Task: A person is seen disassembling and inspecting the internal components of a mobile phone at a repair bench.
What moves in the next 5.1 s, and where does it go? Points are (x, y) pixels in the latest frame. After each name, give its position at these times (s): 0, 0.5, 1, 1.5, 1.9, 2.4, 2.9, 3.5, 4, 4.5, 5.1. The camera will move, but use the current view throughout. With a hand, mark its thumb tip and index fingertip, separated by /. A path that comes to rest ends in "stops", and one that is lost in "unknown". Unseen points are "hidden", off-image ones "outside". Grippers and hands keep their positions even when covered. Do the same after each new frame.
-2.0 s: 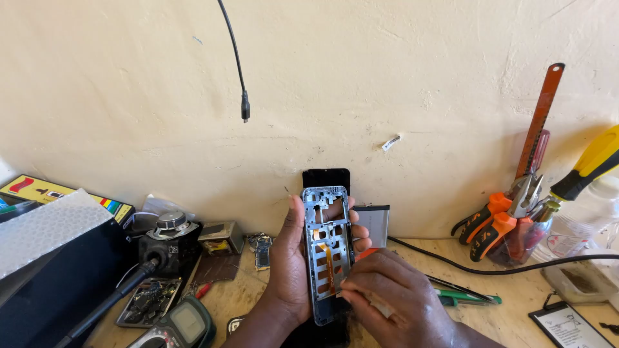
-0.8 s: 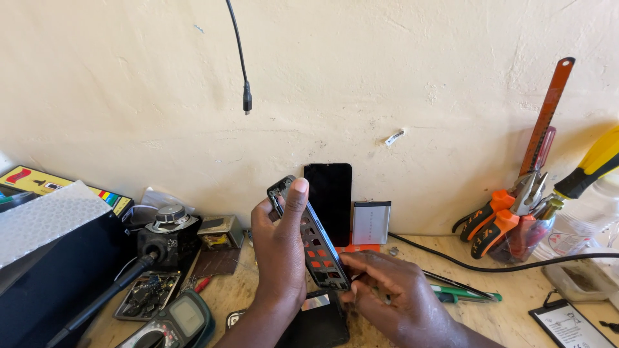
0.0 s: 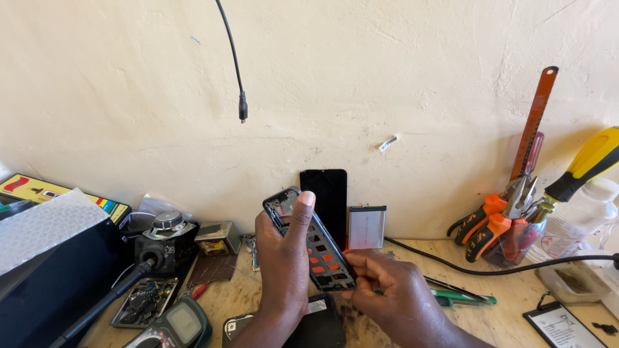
phone inner metal chassis: (315, 244) (323, 245) (330, 227) (335, 228) (334, 229) (319, 221) (315, 220) (318, 223) (320, 227) (318, 233) (310, 225)
black plastic phone frame: (324, 234) (340, 241) (351, 223) (354, 223) (353, 223) (330, 214) (327, 213) (330, 217) (336, 225) (341, 227) (338, 218)
left hand: (304, 199)/(297, 219) (325, 210)/(273, 204) (365, 238)/(321, 200) (372, 255)/(338, 232) (367, 259)/(335, 231) (348, 245)/(319, 231) (347, 242)/(318, 229) (346, 242)/(327, 223) (347, 254)/(329, 200) (338, 266)/(331, 201) (322, 259)/(329, 185)
right hand: (344, 294)/(337, 254) (363, 286)/(333, 252) (373, 282)/(349, 259) (378, 281)/(360, 263) (375, 281)/(355, 256) (374, 279)/(338, 246) (370, 278)/(343, 234) (370, 286)/(347, 233) (372, 277)/(350, 251) (384, 269)/(359, 242) (385, 269)/(359, 240)

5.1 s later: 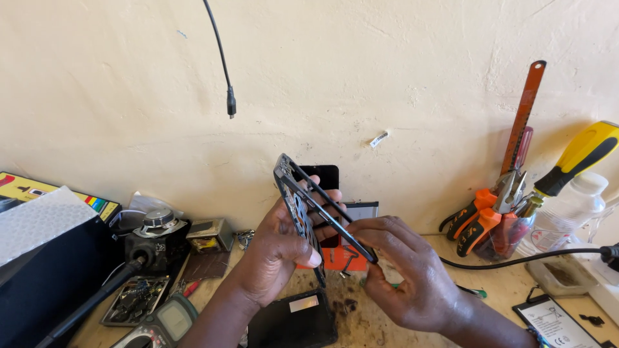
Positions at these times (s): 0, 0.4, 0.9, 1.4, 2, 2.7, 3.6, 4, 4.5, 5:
phone inner metal chassis: (301, 220) (258, 197) (191, 174) (308, 223) (338, 282) (442, 242) (380, 296) (314, 257) (304, 258) (310, 261)
black plastic phone frame: (329, 213) (351, 190) (299, 281) (308, 320) stops
green precision screwdriver: hidden (391, 298) (391, 298) (391, 298) (391, 298) (391, 298) (391, 298) (391, 298) (391, 298) (365, 266)
orange flex ribbon cable: hidden hidden (204, 182) (309, 232) (336, 294) hidden (376, 295) (309, 266) (302, 267) (307, 268)
small black speaker module: hidden hidden (242, 206) (332, 269) (357, 337) hidden (389, 336) (319, 308) (311, 309) (319, 311)
left hand: (313, 254)/(321, 181) (276, 233)/(282, 162) (198, 205)/(218, 137) (298, 247)/(339, 189) (327, 261)/(369, 224) (436, 310)/(450, 291) (380, 262)/(397, 242) (313, 237)/(339, 217) (302, 236)/(333, 217) (301, 229)/(340, 217)
right hand: (375, 263)/(350, 235) (382, 242)/(367, 225) (360, 283)/(332, 259) (350, 261)/(371, 281) (397, 215)/(383, 215) (290, 217)/(275, 210) (312, 202)/(306, 207) (354, 274)/(352, 274) (383, 277)/(385, 280) (391, 278)/(394, 270)

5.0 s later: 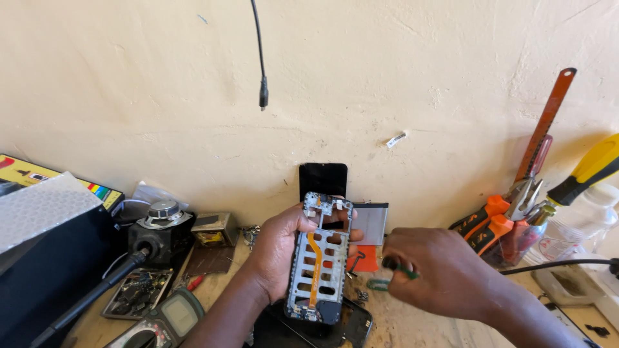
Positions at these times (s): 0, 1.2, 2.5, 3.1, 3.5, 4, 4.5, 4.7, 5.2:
phone inner metal chassis: (320, 258) (301, 234) (288, 214) stops
green precision screwdriver: (400, 268) (365, 276) (393, 261) (391, 260) hidden (393, 258) (396, 248) (392, 255) (394, 254)
orange flex ribbon cable: (317, 266) (304, 245) (294, 226) (295, 227) stops
small black speaker module: (329, 310) (339, 270) (323, 249) stops
left hand: (313, 226)/(352, 215) (252, 188)/(302, 176) (246, 177)/(316, 184) (250, 179)/(316, 186) (260, 184)/(320, 189) (262, 185)/(320, 191) (267, 186)/(321, 191) (267, 186)/(319, 192) (269, 185)/(316, 190)
right hand: (400, 279)/(403, 271) (347, 285)/(345, 245) (375, 268)/(407, 225) (374, 267)/(389, 241) (366, 265)/(368, 248) (372, 254)/(371, 239) (368, 255)/(379, 218) (377, 258)/(367, 238) (374, 260)/(366, 237)

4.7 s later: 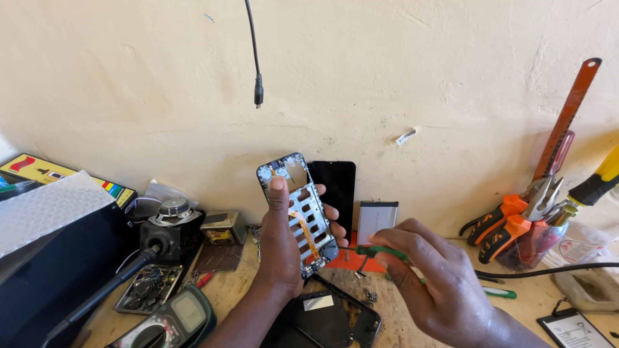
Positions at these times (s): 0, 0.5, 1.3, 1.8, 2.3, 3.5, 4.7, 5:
phone inner metal chassis: (300, 215) (298, 213) (298, 213) (303, 213) (341, 246) (335, 237) (306, 215) (306, 215)
green precision screwdriver: (386, 252) (385, 251) (392, 250) (397, 255) (418, 260) (424, 256) (392, 271) (392, 265)
orange flex ribbon cable: (305, 230) (302, 229) (303, 228) (307, 228) (334, 263) (331, 252) (310, 229) (310, 229)
small black speaker module: (329, 251) (327, 249) (328, 249) (330, 251) (341, 300) (342, 285) (337, 253) (337, 253)
left hand: (272, 183)/(326, 189) (274, 182)/(323, 187) (276, 181)/(324, 187) (282, 182)/(330, 190) (354, 210)/(381, 253) (348, 201)/(370, 240) (288, 173)/(341, 198) (286, 174)/(341, 199)
right hand: (384, 257)/(374, 237) (381, 259)/(373, 235) (373, 256)/(392, 235) (385, 257)/(393, 244) (407, 261)/(405, 255) (407, 256)/(420, 252) (381, 275)/(396, 276) (386, 272)/(402, 270)

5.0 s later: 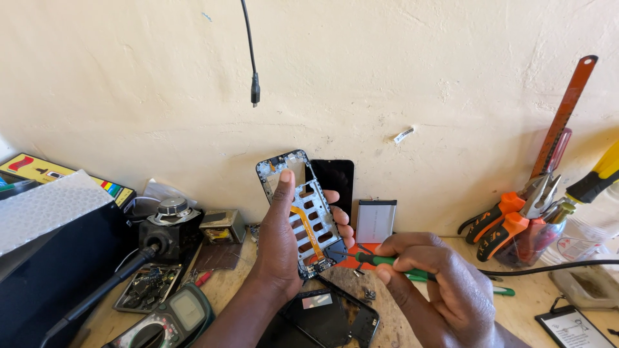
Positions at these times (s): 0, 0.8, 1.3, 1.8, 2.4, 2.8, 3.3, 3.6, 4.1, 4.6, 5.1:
phone inner metal chassis: (304, 214) (308, 214) (316, 218) (321, 223) (321, 224) (323, 225) (326, 226) (336, 234) (334, 234) (337, 234) (356, 248)
green precision screwdriver: (389, 263) (427, 270) hidden hidden hidden hidden hidden hidden hidden hidden hidden
orange flex ribbon cable: (308, 228) (312, 226) (317, 232) (324, 237) (324, 236) (325, 238) (328, 237) (339, 247) (337, 243) (340, 242) (354, 260)
small black speaker module: (335, 251) (340, 253) (345, 260) (350, 270) (349, 264) (350, 265) (351, 266) (358, 275) (360, 283) (363, 292) (365, 300)
left hand: (284, 173)/(339, 198) (275, 173)/(345, 198) (273, 175)/(349, 203) (283, 176)/(359, 210) (287, 176)/(359, 211) (290, 177)/(357, 207) (289, 177)/(364, 211) (295, 184)/(372, 215) (293, 186)/(364, 213) (296, 191)/(368, 215) (325, 198)/(399, 231)
right hand: (384, 270)/(399, 268) (424, 246)/(425, 252) (351, 275)/(350, 240) (354, 274)/(352, 256) (357, 272)/(349, 248) (361, 267)/(348, 248) (365, 260)/(357, 249) (362, 259)/(359, 252) (350, 287)/(343, 281) (359, 281)/(351, 291) (375, 243)/(368, 219)

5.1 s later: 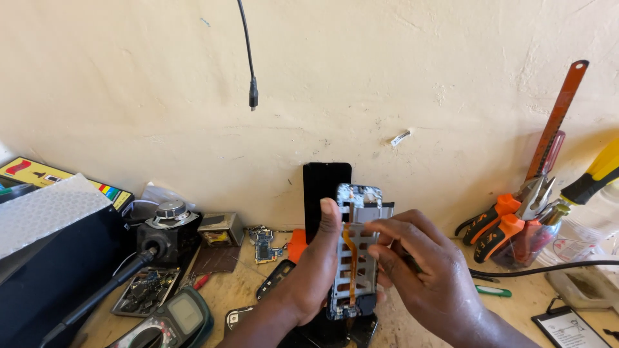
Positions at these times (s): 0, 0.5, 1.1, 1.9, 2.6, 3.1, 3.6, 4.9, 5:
phone inner metal chassis: (356, 251) (364, 261) (364, 265) (342, 235) (336, 231) (329, 227) (325, 228) (340, 239) (340, 239)
orange flex ribbon cable: (354, 263) (362, 280) (362, 284) (339, 266) (335, 264) (332, 263) (336, 269) (364, 292) (364, 291)
small black speaker module: (366, 304) (367, 313) (369, 319) (353, 287) (350, 280) (346, 277) (348, 276) hidden hidden
left hand: (325, 202)/(399, 234) (343, 212)/(398, 231) (340, 215)/(396, 220) (301, 192)/(372, 219) (292, 191)/(368, 216) (282, 185)/(363, 213) (278, 184)/(355, 207) (292, 193)/(373, 224) (292, 193)/(373, 225)
right hand: (375, 246)/(368, 222) (375, 251)/(370, 251) (391, 251)/(377, 260) (373, 269)/(357, 243) (376, 272)/(358, 258) (374, 276)/(356, 261) (374, 268)/(357, 253) (359, 279)/(350, 272) (361, 278)/(350, 272)

